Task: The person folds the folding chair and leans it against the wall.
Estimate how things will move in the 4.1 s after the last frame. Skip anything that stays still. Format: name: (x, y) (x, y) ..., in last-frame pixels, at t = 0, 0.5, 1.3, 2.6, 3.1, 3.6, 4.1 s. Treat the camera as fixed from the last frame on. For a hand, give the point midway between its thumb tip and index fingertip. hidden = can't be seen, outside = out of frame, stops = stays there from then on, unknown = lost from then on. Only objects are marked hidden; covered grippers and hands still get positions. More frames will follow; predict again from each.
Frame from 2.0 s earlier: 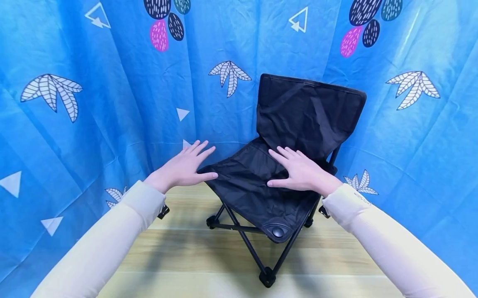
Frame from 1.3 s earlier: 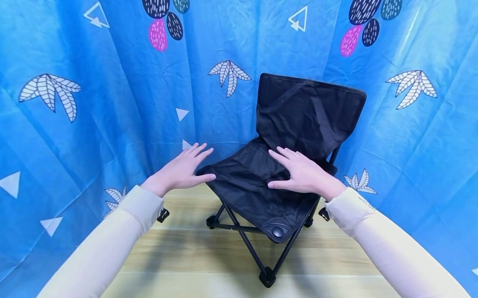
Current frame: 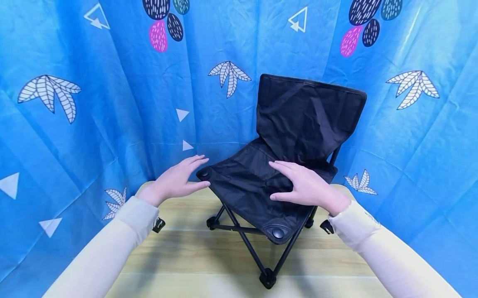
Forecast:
right hand: (268, 180) (267, 186) (268, 193) (265, 206) (265, 213) (264, 227) (266, 240)

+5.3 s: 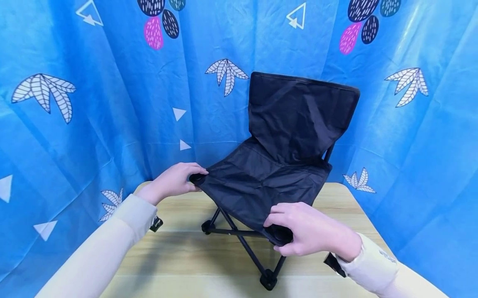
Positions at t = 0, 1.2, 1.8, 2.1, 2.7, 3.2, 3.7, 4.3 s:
black folding camping chair: (273, 169) (263, 169) (258, 169) (255, 167) (252, 166) (250, 164) stops
left hand: (201, 181) (194, 189) (190, 192) (189, 193) (192, 195) (196, 198) stops
right hand: (269, 239) (270, 234) (273, 230) (274, 226) (281, 216) (286, 209) (291, 205) (293, 204)

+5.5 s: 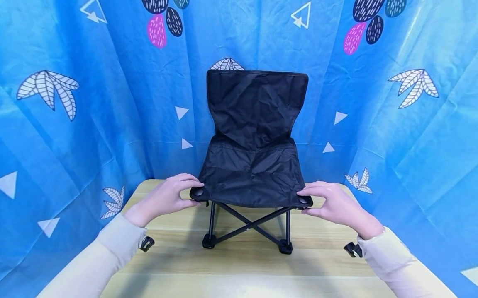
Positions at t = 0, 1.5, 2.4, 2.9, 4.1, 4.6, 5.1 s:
left hand: (197, 196) (200, 194) (201, 192) (204, 191) (209, 185) (212, 184) (213, 182)
right hand: (298, 205) (295, 203) (294, 201) (294, 198) (292, 192) (290, 190) (287, 188)

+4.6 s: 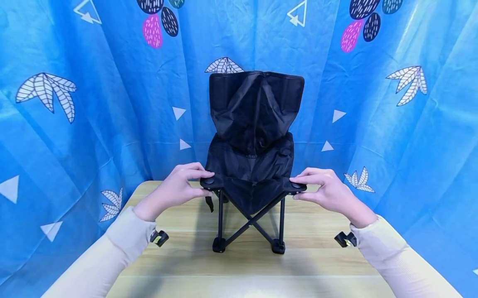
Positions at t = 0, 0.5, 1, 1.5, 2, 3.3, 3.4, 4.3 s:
left hand: (210, 186) (211, 183) (214, 181) (215, 180) (215, 179) (219, 175) (220, 175) (226, 174)
right hand: (289, 190) (286, 188) (285, 186) (283, 184) (279, 184) (271, 180) (270, 180) (265, 178)

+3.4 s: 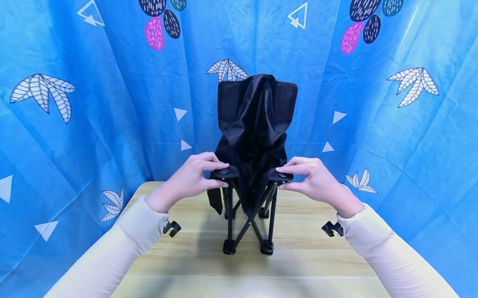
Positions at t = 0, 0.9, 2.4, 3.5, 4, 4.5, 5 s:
left hand: (225, 176) (232, 176) (240, 174) (242, 175) (242, 177) (241, 178) (236, 177)
right hand: (276, 180) (271, 179) (264, 178) (263, 178) (265, 177) (268, 177) (271, 177)

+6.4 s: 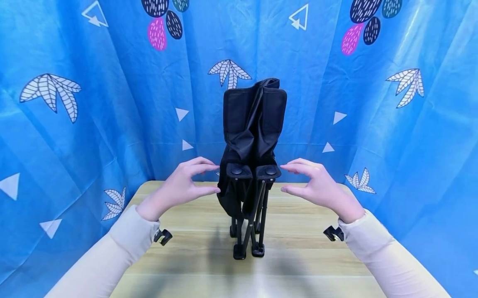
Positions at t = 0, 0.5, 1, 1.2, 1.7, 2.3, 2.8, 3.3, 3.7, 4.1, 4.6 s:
left hand: (216, 180) (214, 186) (213, 191) (214, 193) (213, 197) (213, 203) (215, 209) (216, 214) (217, 219) (217, 222) (218, 226)
right hand: (279, 179) (280, 183) (280, 188) (280, 189) (279, 194) (277, 199) (277, 204) (276, 207) (276, 211) (276, 214) (276, 219)

